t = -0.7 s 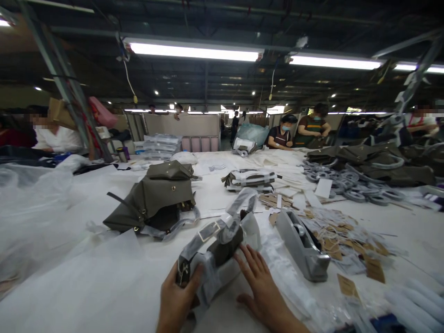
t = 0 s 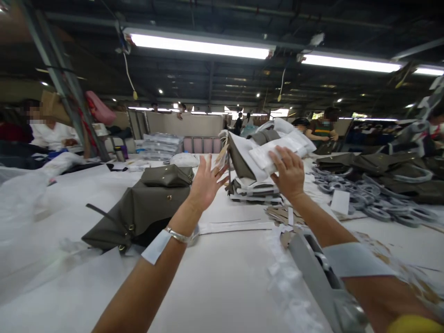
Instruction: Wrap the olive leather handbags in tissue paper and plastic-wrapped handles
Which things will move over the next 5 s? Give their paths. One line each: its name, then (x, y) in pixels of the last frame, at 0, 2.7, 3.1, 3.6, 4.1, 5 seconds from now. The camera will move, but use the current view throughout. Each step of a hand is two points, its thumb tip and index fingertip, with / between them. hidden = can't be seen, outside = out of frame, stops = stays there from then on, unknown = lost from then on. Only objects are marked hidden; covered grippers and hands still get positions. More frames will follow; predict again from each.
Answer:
olive handbag wrapped in tissue: (262, 154) (265, 189) stops
olive leather handbag with gold clasp: (149, 207) outside outside (218, 329) (216, 331) outside
left hand: (207, 159)/(219, 155) outside outside outside outside outside

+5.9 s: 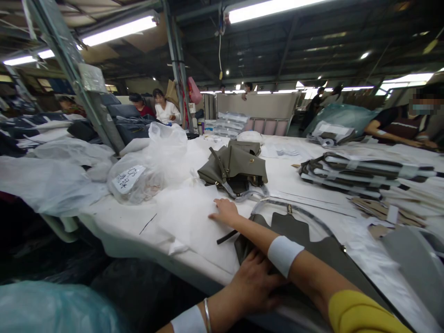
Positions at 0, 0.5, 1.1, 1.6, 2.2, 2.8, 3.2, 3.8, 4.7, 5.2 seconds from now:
olive leather handbag with gold clasp: (309, 261) (304, 265) (292, 256) (293, 253) (298, 254) (299, 255) (297, 252) (295, 252) (294, 244) (294, 244)
white tissue paper sheet: (191, 215) (237, 185) (308, 262) (307, 254) (335, 260) (330, 258) (322, 250) (310, 237) (300, 225) (298, 231)
left hand: (288, 299)/(295, 277) (286, 298)/(298, 272) (283, 294)/(290, 271) (281, 294)/(284, 276) (300, 272)/(305, 252) (293, 269)/(297, 251) (294, 270)/(296, 254) (285, 271)/(293, 247) (287, 245)/(281, 224) (285, 247)/(276, 230)
right hand: (210, 214)/(215, 201) (251, 176)/(246, 172) (310, 276)/(295, 263) (292, 267)/(283, 242) (297, 267)/(291, 246) (308, 273)/(295, 268) (307, 269)/(295, 265) (299, 276)/(291, 245) (303, 249)/(305, 233) (304, 249)/(309, 243)

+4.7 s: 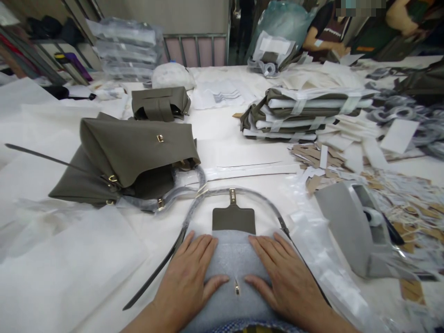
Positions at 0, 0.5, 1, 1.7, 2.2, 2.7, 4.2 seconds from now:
olive leather handbag with gold clasp: (236, 273) (236, 271) (235, 271) (233, 269) (232, 267) (232, 280) (232, 305)
white tissue paper sheet: (236, 276) (236, 279) (236, 278) (234, 274) (232, 274) (239, 296) (236, 325)
left hand: (227, 278)/(219, 241) (225, 284)/(213, 255) (220, 261)/(210, 257) (218, 257)/(206, 260) (219, 255)/(211, 247) outside/(235, 275) outside
right hand: (246, 274)/(248, 241) (247, 275)/(253, 256) (254, 262)/(259, 258) (245, 261)/(250, 252) (238, 253)/(250, 248) (238, 253)/(250, 245) (245, 290)/(225, 283)

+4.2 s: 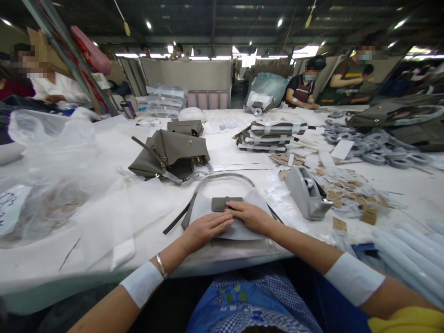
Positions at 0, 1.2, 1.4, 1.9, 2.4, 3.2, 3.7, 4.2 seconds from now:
white foam tube: hidden hidden hidden hidden hidden outside (297, 205) (240, 234)
left hand: (222, 230)/(233, 221) (224, 238)/(234, 229) (226, 241)/(234, 228) (217, 238)/(237, 231) (219, 238)/(236, 230) (220, 236)/(236, 228) (217, 232)/(236, 226) (228, 235)/(237, 224)
right hand: (235, 216)/(224, 211) (229, 219)/(229, 219) (242, 226)/(237, 218) (271, 242)/(260, 226) outside outside (344, 225)/(335, 211) (246, 238)/(242, 234)

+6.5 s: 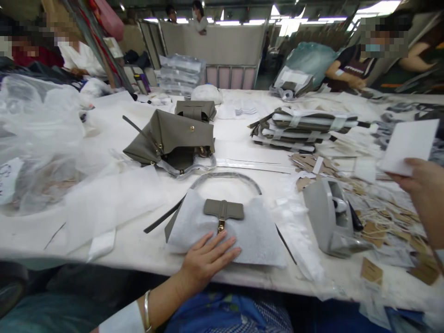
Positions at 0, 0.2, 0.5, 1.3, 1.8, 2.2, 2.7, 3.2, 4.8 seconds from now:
olive leather handbag with gold clasp: (223, 225) (222, 226) (216, 228) (215, 237) (219, 233) (219, 233) (217, 234) (212, 234) (203, 199)
white tissue paper sheet: (225, 233) (224, 234) (214, 241) (206, 250) (213, 245) (215, 245) (214, 245) (209, 239) (176, 201)
white rectangular foam pad: hidden hidden (209, 229) (210, 232) (217, 237) (220, 233) (218, 230) (211, 221) (190, 183)
left hand: (223, 257)/(238, 250) (221, 258)/(239, 252) (222, 261)/(238, 252) (209, 267)/(229, 264) (207, 250)/(228, 241) (209, 248)/(229, 242) (209, 247)/(226, 239) (209, 244)/(216, 233) (189, 219)/(174, 199)

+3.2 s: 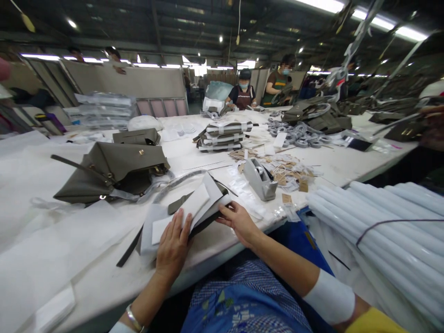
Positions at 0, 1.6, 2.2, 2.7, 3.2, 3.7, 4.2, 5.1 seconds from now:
olive leather handbag with gold clasp: (187, 217) (171, 196) (167, 198) (168, 196) (178, 207) (182, 219) stops
white tissue paper sheet: (186, 223) (147, 207) (143, 211) (144, 209) (175, 212) (183, 229) stops
white foam tube: hidden (177, 190) (171, 193) (172, 192) (205, 204) hidden hidden hidden
white rectangular foam pad: (184, 212) (155, 188) (153, 189) (153, 189) (172, 205) (182, 221) stops
translucent wrapping strip: hidden hidden (206, 203) (202, 232) (202, 232) (202, 232) (202, 232) (208, 243)
left hand: (189, 233)/(190, 215) (164, 220)/(146, 203) (164, 219)/(143, 202) (163, 220)/(142, 202) (172, 227)/(178, 208) (180, 234)/(193, 220) (201, 240)/(204, 219) (200, 234)/(204, 220)

